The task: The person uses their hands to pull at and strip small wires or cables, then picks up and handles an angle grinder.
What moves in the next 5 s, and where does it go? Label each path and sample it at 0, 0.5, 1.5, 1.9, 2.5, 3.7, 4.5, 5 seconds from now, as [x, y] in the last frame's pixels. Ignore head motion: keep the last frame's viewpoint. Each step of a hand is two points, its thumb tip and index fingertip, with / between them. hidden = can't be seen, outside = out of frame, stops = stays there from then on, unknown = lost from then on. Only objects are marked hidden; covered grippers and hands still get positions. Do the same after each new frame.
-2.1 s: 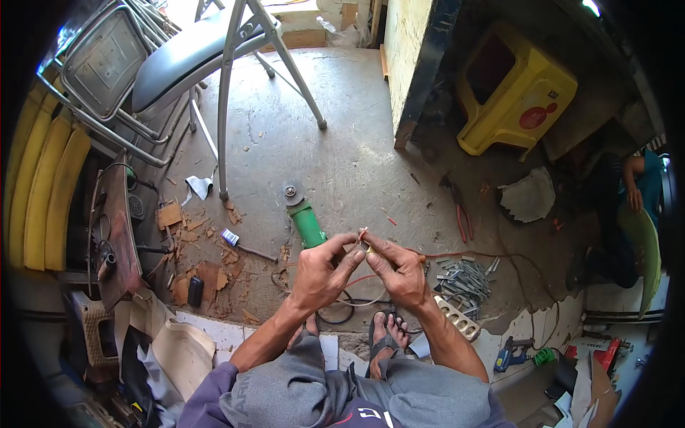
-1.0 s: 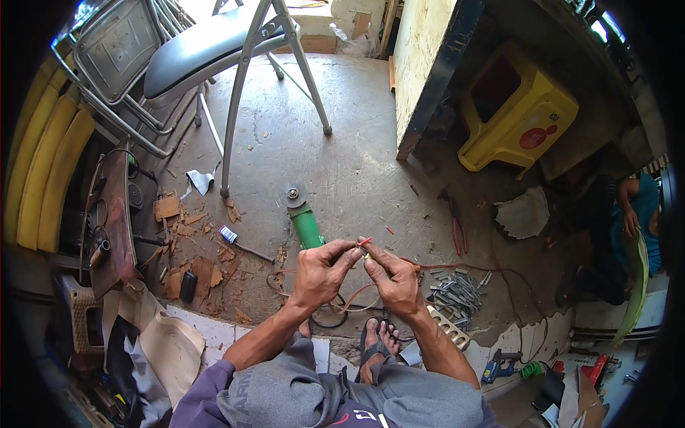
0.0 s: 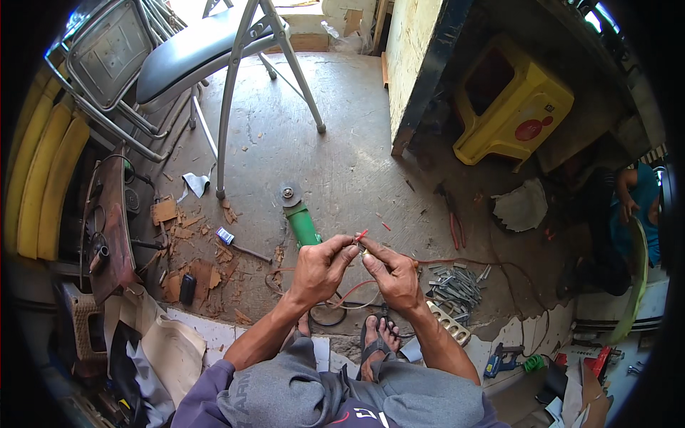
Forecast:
red electrical cable: [359, 238] [360, 236] [354, 240] [354, 242] [352, 243] [354, 287] [342, 312] [338, 321]
yellow utility knife: [365, 254] [365, 252] [361, 256] [361, 258] [358, 259] [424, 233] stops
left hand: [354, 247]/[354, 240] [355, 247]/[355, 244] [354, 253]/[354, 244] [349, 249]/[353, 255] [351, 253]/[351, 259] [351, 292]/[349, 290] [346, 360]/[342, 356] [350, 353]/[343, 353]
right hand: [367, 259]/[362, 237] [367, 258]/[364, 238] [362, 262]/[357, 241] [363, 263]/[356, 243] [361, 266]/[356, 245] [360, 293]/[366, 286] [369, 364]/[376, 360] [372, 355]/[368, 342]

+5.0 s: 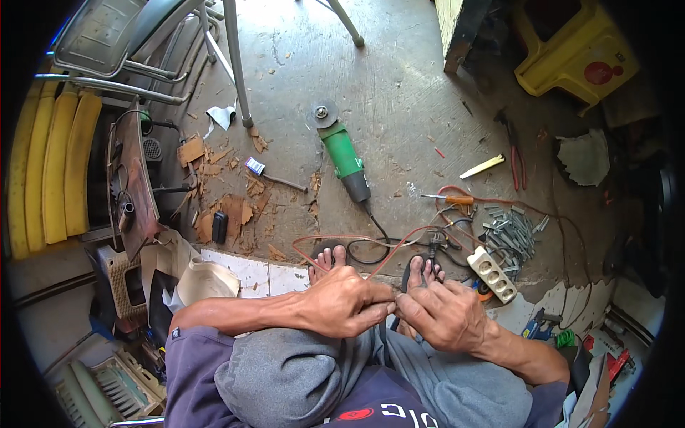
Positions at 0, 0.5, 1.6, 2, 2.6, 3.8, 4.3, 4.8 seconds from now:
red electrical cable: [375, 272] [353, 254] [360, 253] [363, 246] [379, 245] [347, 209] [352, 213] [356, 213]
left hand: [384, 314]/[376, 311] [381, 314]/[397, 301] [393, 308]/[390, 300] [358, 270]/[352, 268] [368, 247]/[363, 245] [338, 207]/[342, 197] [346, 210]/[348, 202] [347, 209]/[350, 208]
right hand: [410, 316]/[406, 301] [410, 303]/[414, 327] [415, 304]/[411, 293] [429, 276]/[436, 288] [388, 252]/[388, 224] [345, 223]/[339, 208] [355, 222]/[349, 211] [354, 225]/[352, 214]

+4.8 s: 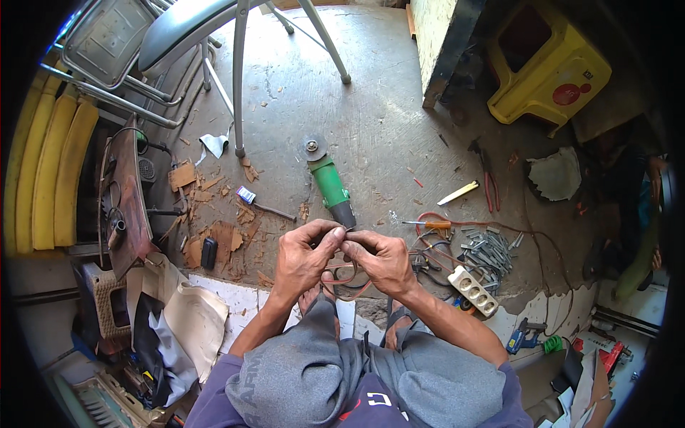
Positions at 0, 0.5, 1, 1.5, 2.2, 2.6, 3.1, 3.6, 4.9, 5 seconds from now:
red electrical cable: [347, 235] [340, 238] [350, 238] [359, 238] [354, 251] [365, 248] [360, 253] [364, 253] stops
left hand: [339, 232]/[341, 231] [337, 227]/[341, 233] [346, 233]/[347, 232] [356, 234]/[354, 234] [353, 255]/[349, 257] [353, 257]/[364, 245] [351, 257]/[356, 245] [358, 251]/[354, 241] [348, 270]/[359, 256] [348, 271]/[359, 257]
right hand: [346, 246]/[343, 237] [348, 243]/[346, 231] [352, 240]/[353, 238] [364, 236]/[366, 231] [360, 249]/[359, 241] [365, 247]/[360, 246] [361, 250]/[360, 250] [372, 248]/[372, 247] [365, 255]/[360, 257] [365, 255]/[359, 257]

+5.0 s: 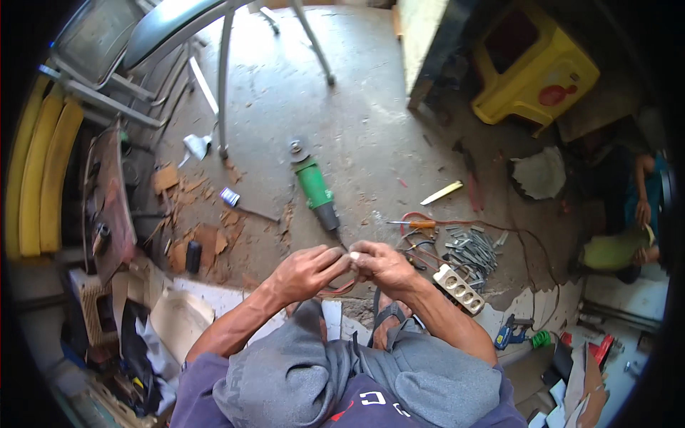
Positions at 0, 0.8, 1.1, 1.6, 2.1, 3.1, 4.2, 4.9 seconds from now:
red electrical cable: [350, 259] [343, 248] hidden hidden hidden [365, 274] [351, 263] [351, 267]
left hand: [335, 273]/[346, 258] [335, 249]/[336, 245] [343, 250]/[343, 245] [348, 240]/[349, 237] [341, 248]/[354, 239] [351, 286]/[362, 273] [344, 257]/[342, 257] [349, 266]/[345, 266]
right hand: [351, 256]/[346, 258] [344, 248]/[340, 247] [339, 244]/[335, 244] [343, 237]/[346, 227] [339, 231]/[339, 224] [368, 276]/[366, 277] [360, 266]/[360, 263] [359, 270]/[357, 265]

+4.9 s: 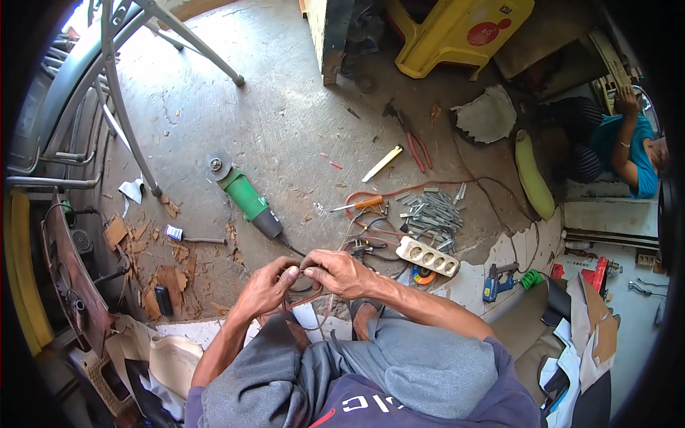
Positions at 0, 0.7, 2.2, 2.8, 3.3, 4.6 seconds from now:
red electrical cable: [301, 272] [305, 270] [319, 262] [280, 292] hidden hidden
black and grey vinyl sheet: [144, 391] [144, 391] [144, 391] [144, 391] [163, 379] [164, 381]
left hand: [298, 272]/[297, 271] [298, 273]/[298, 277] [324, 274]/[315, 268] [213, 376]/[199, 372] [176, 409]/[183, 419] [191, 419]/[192, 410]
right hand: [309, 273]/[307, 268] [315, 263]/[315, 260] [323, 267]/[318, 263] [272, 287]/[268, 285] [281, 214]/[281, 214] [234, 261]/[245, 252]

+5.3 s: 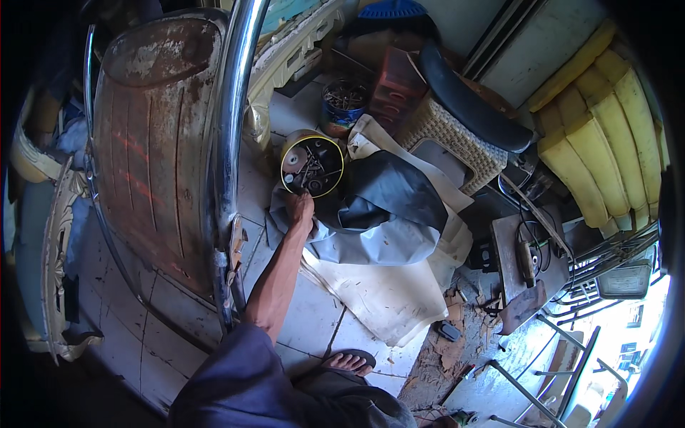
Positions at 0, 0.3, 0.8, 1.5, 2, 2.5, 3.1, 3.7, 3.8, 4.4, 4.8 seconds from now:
yellow can of hardware: [312, 167] [313, 165] [298, 146] hidden hidden hidden hidden hidden hidden hidden hidden
left hand: [308, 187]/[303, 193] [304, 186]/[286, 186] [293, 171]/[272, 168] outside outside outside outside outside outside outside outside
right hand: [439, 421]/[432, 423] [437, 421]/[433, 421] [432, 417]/[430, 414] outside outside outside outside outside stops

